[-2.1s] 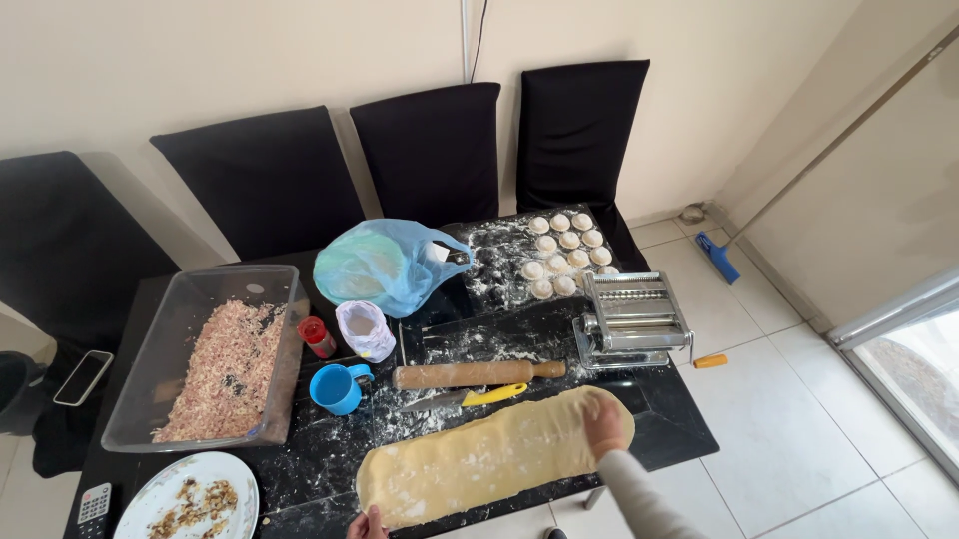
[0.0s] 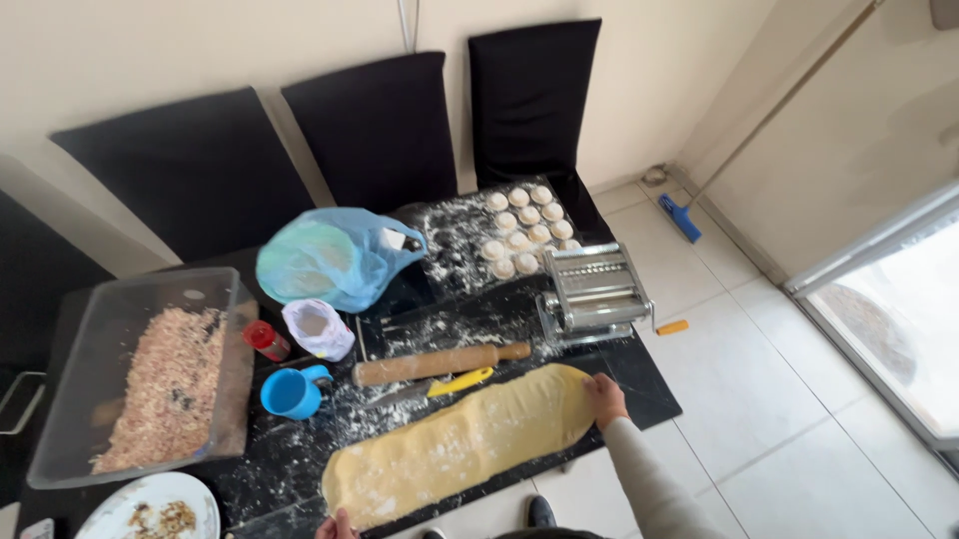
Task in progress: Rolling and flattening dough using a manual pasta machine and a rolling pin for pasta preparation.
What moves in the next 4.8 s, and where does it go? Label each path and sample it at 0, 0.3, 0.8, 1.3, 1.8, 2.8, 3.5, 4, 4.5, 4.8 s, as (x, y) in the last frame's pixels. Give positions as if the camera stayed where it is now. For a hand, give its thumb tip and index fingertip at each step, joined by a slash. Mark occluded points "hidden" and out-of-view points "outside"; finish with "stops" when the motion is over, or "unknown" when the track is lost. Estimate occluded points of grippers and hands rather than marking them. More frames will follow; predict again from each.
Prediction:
long yellow dough sheet: (462, 443) (460, 435) (467, 433) (471, 438) (473, 444) (482, 428) (479, 426) stops
left hand: (338, 509)/(341, 514) (344, 497)/(344, 504) (340, 504)/(340, 509) (344, 509)/(342, 515) (349, 516)/(348, 525) (375, 501)/(374, 511) (374, 503)/(375, 509) (369, 506)/(372, 513) (366, 494)/(368, 499) (372, 487)/(368, 491)
right hand: (582, 378)/(587, 384) (587, 363)/(590, 365) (600, 361)/(606, 365) (593, 378)/(602, 372) (512, 471)/(506, 485) (524, 442)/(523, 442) (510, 451)/(512, 453) (506, 447)/(498, 447) (502, 465)/(496, 472) (464, 445)/(468, 442)

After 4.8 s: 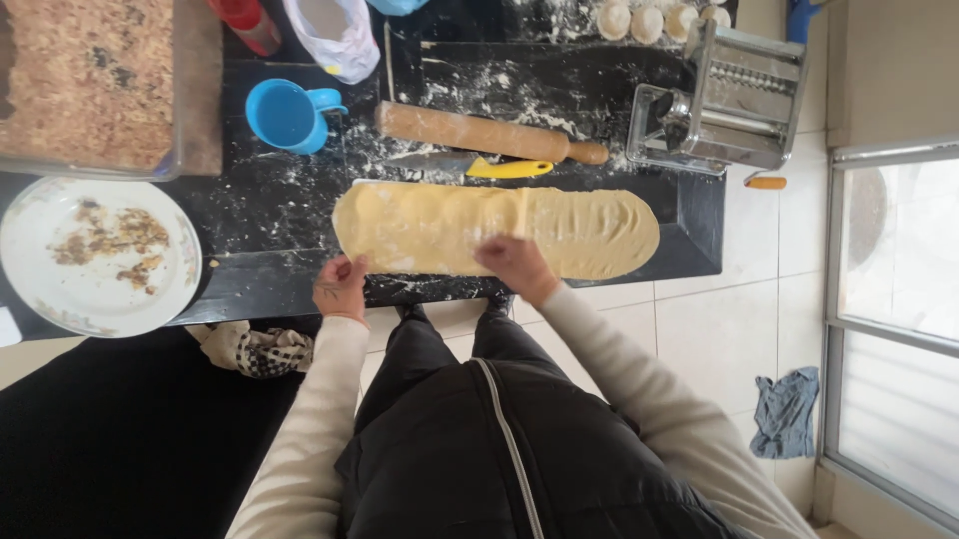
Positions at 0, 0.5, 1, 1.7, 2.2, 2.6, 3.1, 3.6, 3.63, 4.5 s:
long yellow dough sheet: (491, 228) (478, 237) (475, 232) (478, 239) (485, 222) (492, 235) (494, 236) (500, 237) (499, 236) (509, 240)
left hand: (361, 258)/(355, 260) (360, 252)/(354, 250) (357, 250)/(353, 250) (360, 275)/(342, 269) (373, 276)/(345, 273) (380, 279)/(383, 285) (374, 281)/(376, 287) (352, 267)/(336, 259) (359, 263)/(342, 251) (445, 247)/(423, 204)
right hand: (478, 260)/(481, 256) (375, 199)/(376, 181) (373, 177)/(379, 171) (369, 189)/(376, 176) (378, 192)/(374, 183) (386, 279)/(363, 257) (393, 285)/(362, 269) (404, 301)/(376, 281) (407, 301)/(381, 283) (662, 248)/(678, 237)

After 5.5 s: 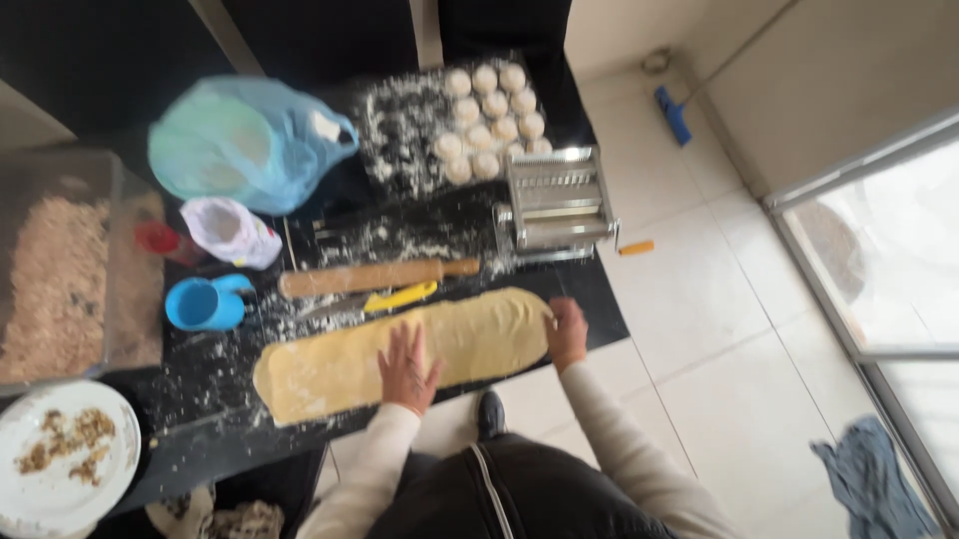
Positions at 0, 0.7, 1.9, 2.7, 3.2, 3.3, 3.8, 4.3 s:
long yellow dough sheet: (405, 352) (405, 350) (375, 356) (378, 352) (389, 346) (383, 349) stops
left hand: (441, 360)/(415, 324) (383, 367)/(364, 350) (303, 422)/(267, 385) (310, 392)/(274, 354) (321, 410)/(278, 360) (321, 412)/(279, 361) (325, 408)/(298, 361) (314, 404)/(289, 359)
right hand: (543, 313)/(551, 304) (479, 346)/(481, 325) (309, 423)/(284, 405) (307, 381)/(306, 337) (353, 326)/(340, 315) (381, 308)/(373, 298) (404, 342)/(403, 318) (351, 348)/(347, 326)

